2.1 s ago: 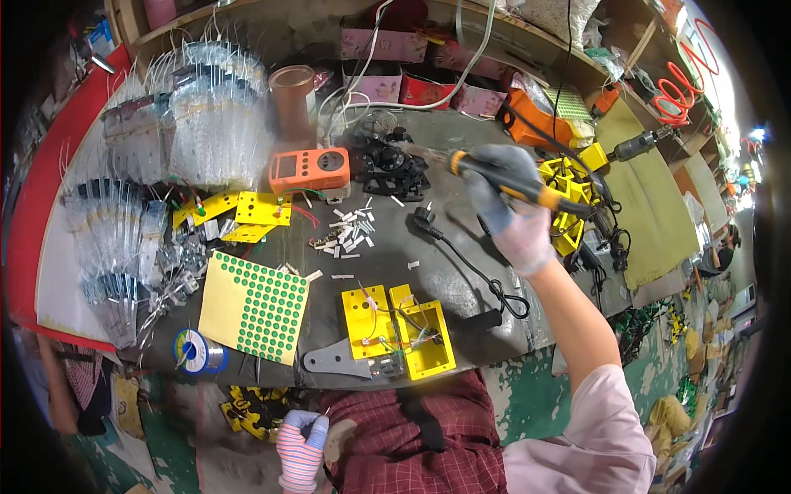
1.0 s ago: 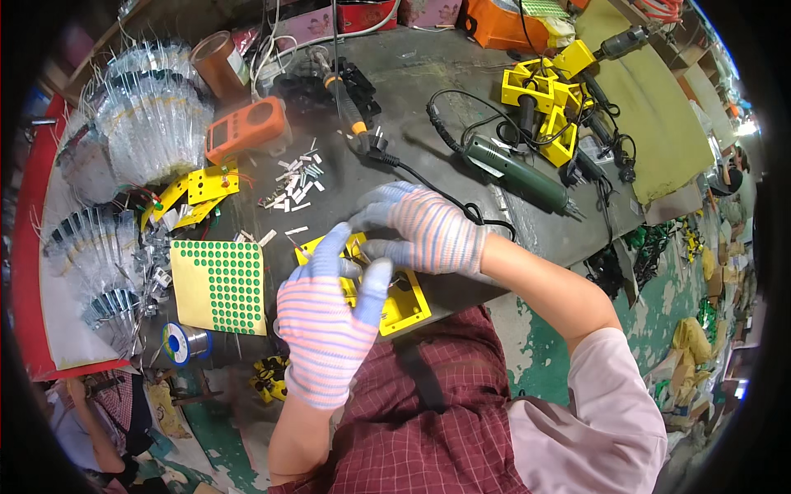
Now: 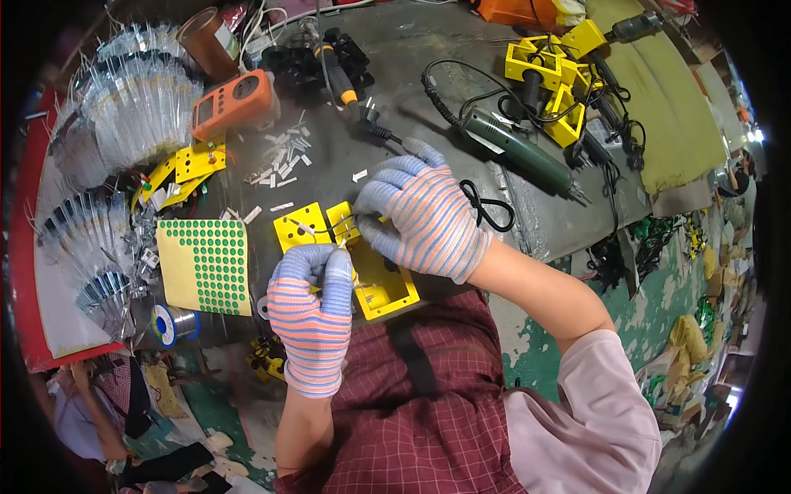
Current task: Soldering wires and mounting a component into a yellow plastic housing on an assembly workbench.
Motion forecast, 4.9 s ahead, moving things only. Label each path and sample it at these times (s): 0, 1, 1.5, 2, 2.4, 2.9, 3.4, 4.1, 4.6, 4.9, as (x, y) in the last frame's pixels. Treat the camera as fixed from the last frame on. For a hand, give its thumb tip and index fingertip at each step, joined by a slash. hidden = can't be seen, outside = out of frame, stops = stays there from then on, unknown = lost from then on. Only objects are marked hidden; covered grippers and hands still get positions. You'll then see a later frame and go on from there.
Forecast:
large bunch of wired metal thermostats: (143, 247) (143, 247) (143, 247) (143, 247) (143, 247) (140, 270) (121, 240) (140, 231) (140, 265) (104, 303)
yellow housing assembly with wires: (362, 266) (365, 216) (355, 219) (316, 267) stops
left hand: (336, 258)/(333, 257) (395, 231)/(381, 217) (382, 231)/(379, 212) (362, 305)/(324, 267) (181, 355)/(173, 349) (136, 294)/(117, 289) (103, 284)/(84, 280) (113, 271)/(108, 254) (95, 257)/(102, 261) (51, 300)/(67, 304)
right hand: (371, 230)/(370, 208) (435, 176)/(412, 160) (416, 202)/(415, 194) (371, 242)/(351, 211) (185, 230)/(170, 210) (166, 285)/(135, 264) (110, 243)/(109, 239) (117, 253)/(121, 221) (88, 266)/(93, 229) (102, 222)/(109, 215)

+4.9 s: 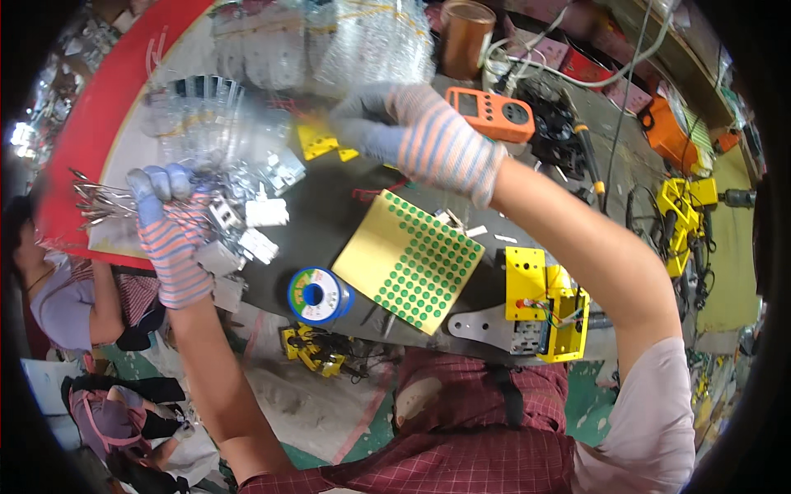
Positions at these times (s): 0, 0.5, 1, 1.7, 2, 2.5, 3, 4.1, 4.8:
large bunch of wired metal thermostats: (216, 220) (239, 222) (245, 225) (242, 206) (243, 217) (258, 222) stops
left hand: (134, 173)/(158, 192) (222, 173)/(214, 165) (177, 175)/(207, 192) (223, 209)/(222, 198) (238, 190)/(241, 165) (224, 194)/(230, 190) (200, 187)/(213, 184) (199, 179)/(209, 177) (191, 183)/(203, 173)
right hand: (339, 136)/(331, 132) (276, 177)/(272, 156) (287, 182)/(278, 173) (329, 156)/(303, 131) (357, 128)/(341, 113) (399, 117)/(393, 109) (405, 166)/(411, 153) (391, 364)/(326, 278) (362, 237)/(345, 231)

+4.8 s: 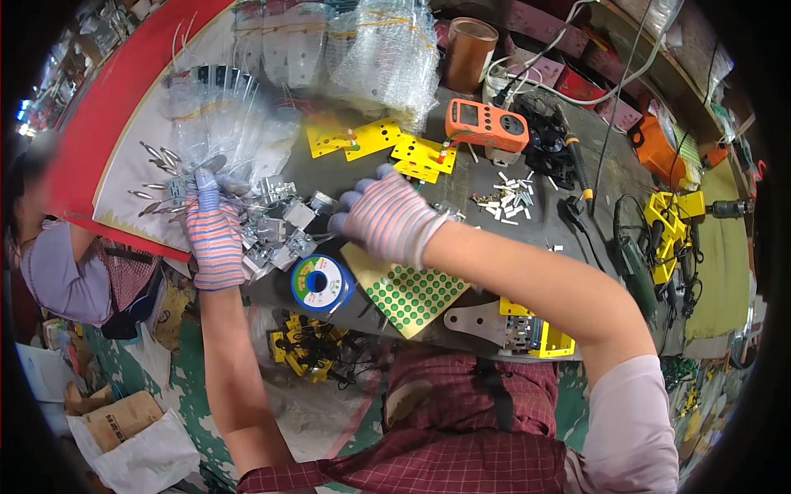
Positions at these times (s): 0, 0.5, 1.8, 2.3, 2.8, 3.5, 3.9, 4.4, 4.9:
large bunch of wired metal thermostats: (260, 220) (258, 221) (171, 218) (125, 337) outside outside (204, 485) (155, 484) (147, 465)
small bunch of wired metal thermostats: hidden (325, 217) (403, 156) (413, 208) (418, 217) hidden hidden hidden hidden
left hand: (197, 172)/(209, 165) (204, 179)/(218, 169) (105, 208)/(93, 167) (26, 326)/(22, 292) unknown
right hand: (362, 237)/(346, 231) (346, 248)/(327, 222) (368, 80)/(366, 85) (390, 161)/(391, 153) (392, 190)/(372, 147) unknown

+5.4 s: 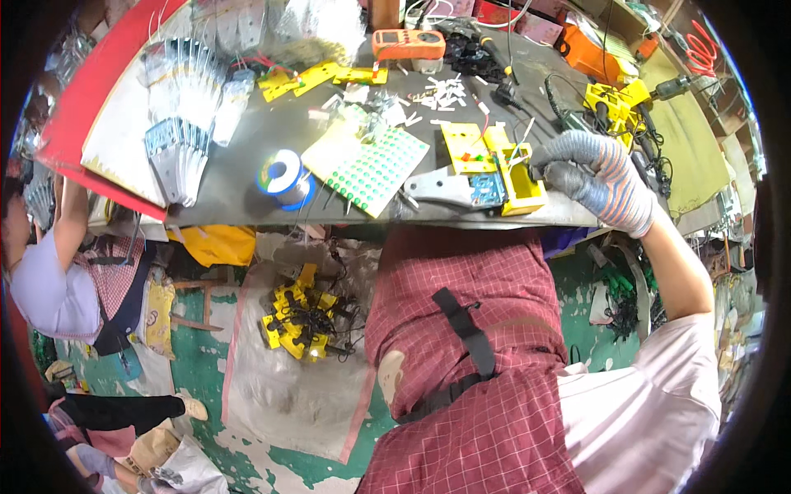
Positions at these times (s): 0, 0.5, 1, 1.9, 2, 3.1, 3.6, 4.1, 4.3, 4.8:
single wired metal thermostat: hidden hidden hidden hidden hidden (275, 85) (554, 228) (601, 210) (625, 184) (621, 182)
left hand: (165, 400)/(159, 394) (336, 189)/(344, 156) (313, 153)/(303, 113) (261, 123)/(275, 102) (256, 132)/(271, 107) (280, 91)/(274, 90) (550, 226)/(545, 197) (506, 215)/(519, 181) (501, 142)/(492, 134) (508, 152)/(505, 141)
right hand: (548, 180)/(535, 168) (573, 203)/(564, 192) (593, 222)/(584, 223) (573, 202)/(567, 190) (573, 201)/(567, 189) (537, 86)/(525, 82) (571, 224)/(560, 169) (605, 208)/(598, 193) (632, 163)/(624, 152) (542, 150)/(528, 119)

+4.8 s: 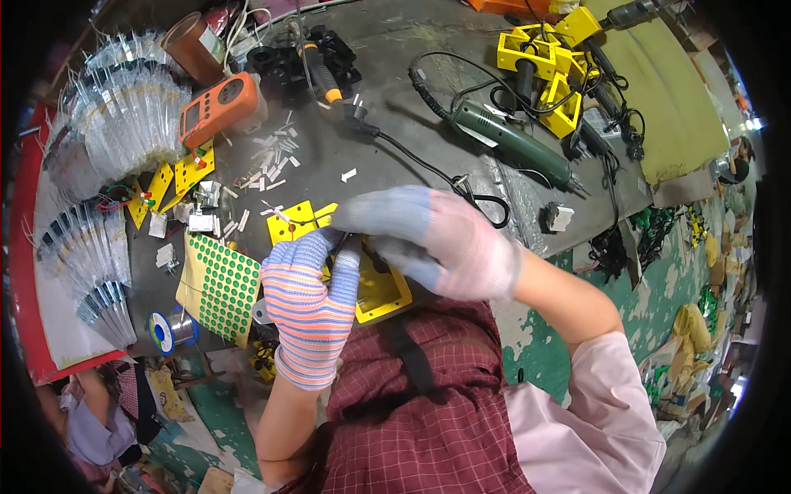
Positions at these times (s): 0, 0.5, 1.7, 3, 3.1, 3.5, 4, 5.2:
left hand: (348, 250)/(340, 235) (348, 270)/(321, 245) (342, 269)/(330, 264) (342, 264)/(329, 251) (343, 262)/(330, 250) (340, 267)/(331, 254) (338, 266)/(324, 250) (332, 264)/(325, 253)
right hand: (383, 252)/(345, 219) (363, 234)/(350, 220) (370, 239)/(361, 229) (354, 239)/(355, 226) (353, 240)/(357, 228) (352, 237)/(358, 225) (356, 236)/(353, 219) (351, 261)/(340, 242)

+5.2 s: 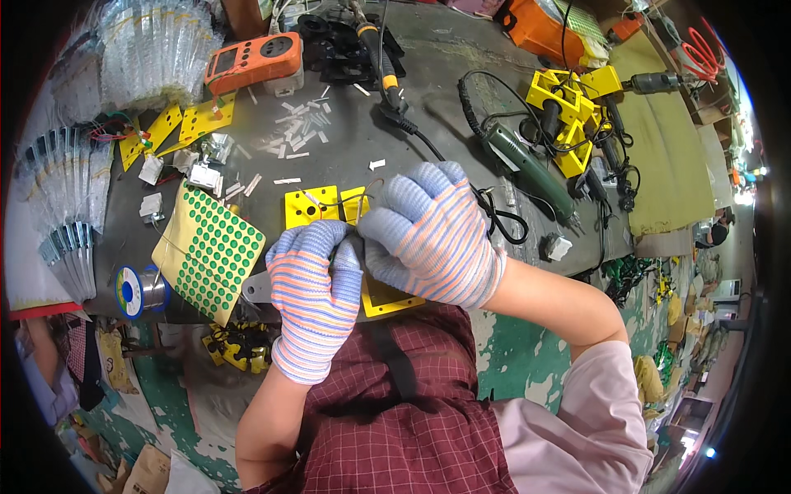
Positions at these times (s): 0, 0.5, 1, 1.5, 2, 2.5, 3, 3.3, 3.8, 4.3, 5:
right hand: (375, 248)/(372, 225) (392, 199)/(398, 176) (400, 201)/(376, 168) (379, 212)/(374, 196) (380, 209)/(375, 196) (376, 236)/(360, 220) (375, 228)/(371, 211) (390, 219)/(380, 202) (392, 214)/(380, 199) (386, 218)/(378, 205) (379, 212)/(377, 200)

